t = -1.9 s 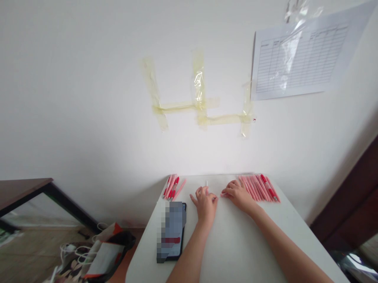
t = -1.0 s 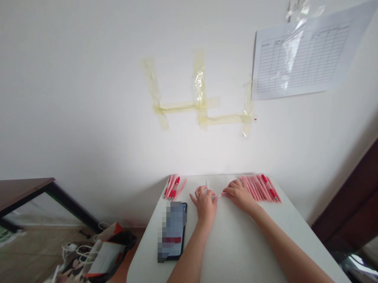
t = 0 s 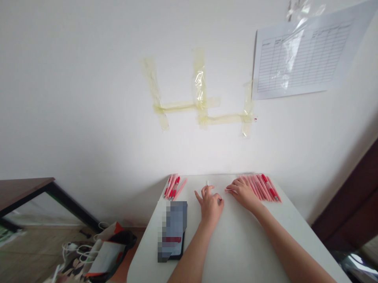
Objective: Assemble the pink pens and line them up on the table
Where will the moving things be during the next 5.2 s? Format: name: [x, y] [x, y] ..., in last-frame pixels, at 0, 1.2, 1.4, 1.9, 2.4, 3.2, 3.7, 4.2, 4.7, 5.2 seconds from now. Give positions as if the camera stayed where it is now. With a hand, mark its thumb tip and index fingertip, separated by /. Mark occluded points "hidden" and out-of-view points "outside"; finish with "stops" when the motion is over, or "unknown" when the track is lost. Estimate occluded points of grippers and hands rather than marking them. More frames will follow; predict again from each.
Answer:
pink pen barrel: hidden hidden hidden [208, 193] [208, 193] [217, 193] [213, 192] [206, 190] [205, 191] hidden
white pen refill: [208, 183] [208, 183] [208, 183] [208, 185] [208, 186] [223, 191] [222, 189] [227, 185] [226, 186] [222, 190]
left hand: [221, 200]/[222, 202] [217, 199]/[217, 199] [217, 198]/[216, 198] [206, 193]/[205, 194] [207, 195]/[206, 195] [214, 197]/[215, 195] [210, 195]/[211, 193] [203, 194]/[203, 194] [203, 195]/[202, 196] [214, 197]/[214, 193]
right hand: [230, 190]/[226, 190] [231, 189]/[229, 188] [231, 189]/[227, 189] [231, 193]/[228, 198] [232, 192]/[225, 194] [228, 190]/[224, 190] [231, 186]/[228, 187] [235, 184]/[233, 185] [234, 185]/[232, 185] [232, 186]/[229, 186]

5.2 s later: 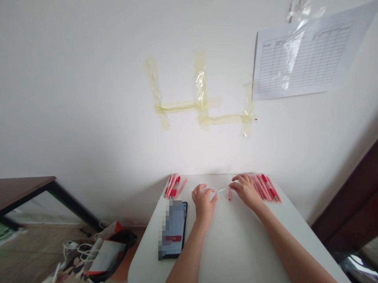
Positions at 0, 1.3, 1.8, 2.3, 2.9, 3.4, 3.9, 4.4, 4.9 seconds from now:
white pen refill: [223, 190] [224, 190] [224, 189] [222, 192] [221, 193] [218, 194] [213, 191] [212, 190] [212, 194]
left hand: [214, 197]/[214, 193] [209, 196]/[208, 195] [206, 192]/[205, 197] [205, 191]/[203, 197] [215, 195]/[214, 194] [216, 197]/[217, 198] [212, 197]/[213, 201] [209, 194]/[209, 195] [200, 195]/[202, 195]
right hand: [232, 186]/[229, 186] [233, 186]/[230, 186] [233, 186]/[230, 186] [231, 187]/[228, 188] [230, 188]/[227, 190] [226, 191]/[221, 186] [231, 187]/[227, 185] [233, 186]/[228, 185] [236, 188]/[234, 190]

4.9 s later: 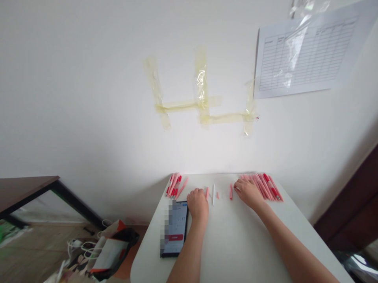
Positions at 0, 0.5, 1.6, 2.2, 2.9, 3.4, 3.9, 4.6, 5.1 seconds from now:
white pen refill: [213, 193] [213, 193] [215, 193] [216, 193] [224, 186] [223, 190] [222, 192] [221, 193] [225, 186]
left hand: [202, 194]/[203, 194] [201, 195]/[203, 194] [210, 194]/[213, 197] [209, 194]/[212, 198] [208, 194]/[211, 194] [208, 194]/[211, 192] [209, 194]/[212, 194] [211, 195]/[214, 193] [208, 195]/[205, 193]
right hand: [238, 187]/[236, 189] [237, 187]/[236, 189] [216, 187]/[213, 190] [218, 184]/[218, 187] [236, 185]/[233, 186] [235, 189]/[231, 189] [235, 189]/[231, 191] [234, 191]/[229, 192] [236, 187]/[232, 187]

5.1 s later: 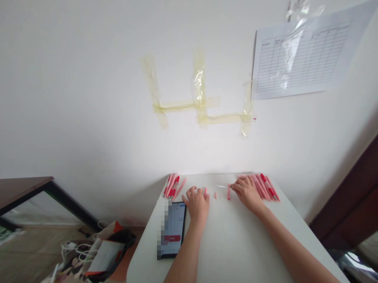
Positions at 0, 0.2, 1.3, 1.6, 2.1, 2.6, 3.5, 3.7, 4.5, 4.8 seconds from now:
pink pen barrel: [206, 191] [206, 191] [211, 191] [214, 193] [218, 194] [217, 193] [213, 191] [208, 191] stops
white pen refill: [223, 186] [223, 186] [222, 189] [222, 191] [224, 191] [224, 190] [219, 186] [212, 184] [207, 186] [207, 186]
left hand: [205, 195]/[203, 193] [205, 195]/[204, 195] [207, 195]/[209, 192] [209, 196]/[212, 194] [213, 196]/[215, 195] [213, 196]/[214, 195] [209, 194]/[210, 195] [206, 194]/[206, 196] [205, 195]/[205, 199] [206, 195]/[205, 199]
right hand: [234, 187]/[230, 187] [234, 187]/[230, 187] [236, 187]/[230, 187] [235, 188]/[229, 188] [230, 190]/[225, 190] [231, 189]/[228, 190] [234, 187]/[228, 179] [235, 187]/[228, 181] [234, 188]/[228, 186] [234, 188]/[229, 186]

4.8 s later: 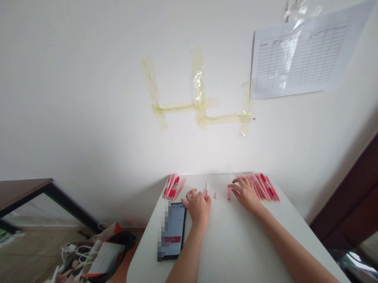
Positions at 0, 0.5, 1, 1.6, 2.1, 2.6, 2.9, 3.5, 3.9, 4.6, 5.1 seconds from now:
left hand: [206, 195]/[205, 200] [205, 193]/[203, 193] [200, 195]/[203, 195] [208, 194]/[209, 191] [216, 197]/[216, 198] [214, 195]/[214, 198] [212, 195]/[213, 195] [216, 196]/[217, 196] stops
right hand: [234, 189]/[229, 187] [234, 189]/[230, 188] [234, 192]/[232, 196] [230, 192]/[226, 192] [225, 198]/[219, 198] [223, 198]/[220, 200] [227, 192]/[224, 193] [227, 193]/[224, 192] [227, 193]/[223, 193] [226, 195]/[221, 194] [224, 195]/[221, 195]

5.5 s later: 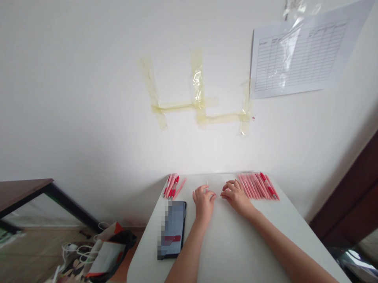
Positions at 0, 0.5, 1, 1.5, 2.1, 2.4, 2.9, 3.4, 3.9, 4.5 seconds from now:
left hand: [214, 196]/[216, 196] [221, 220]/[216, 212] [215, 197]/[215, 199] [205, 196]/[210, 194] [214, 196]/[216, 197] [216, 195]/[216, 196] [218, 196]/[217, 197] [218, 198]/[220, 197] [217, 196]/[219, 196] [214, 194]/[216, 193]
right hand: [223, 195]/[220, 196] [225, 194]/[223, 195] [226, 193]/[223, 193] [227, 193]/[223, 193] [225, 192]/[222, 191] [225, 193]/[221, 192] [224, 194]/[221, 194] [225, 193]/[221, 194] [225, 193]/[220, 187] [232, 192]/[227, 193]

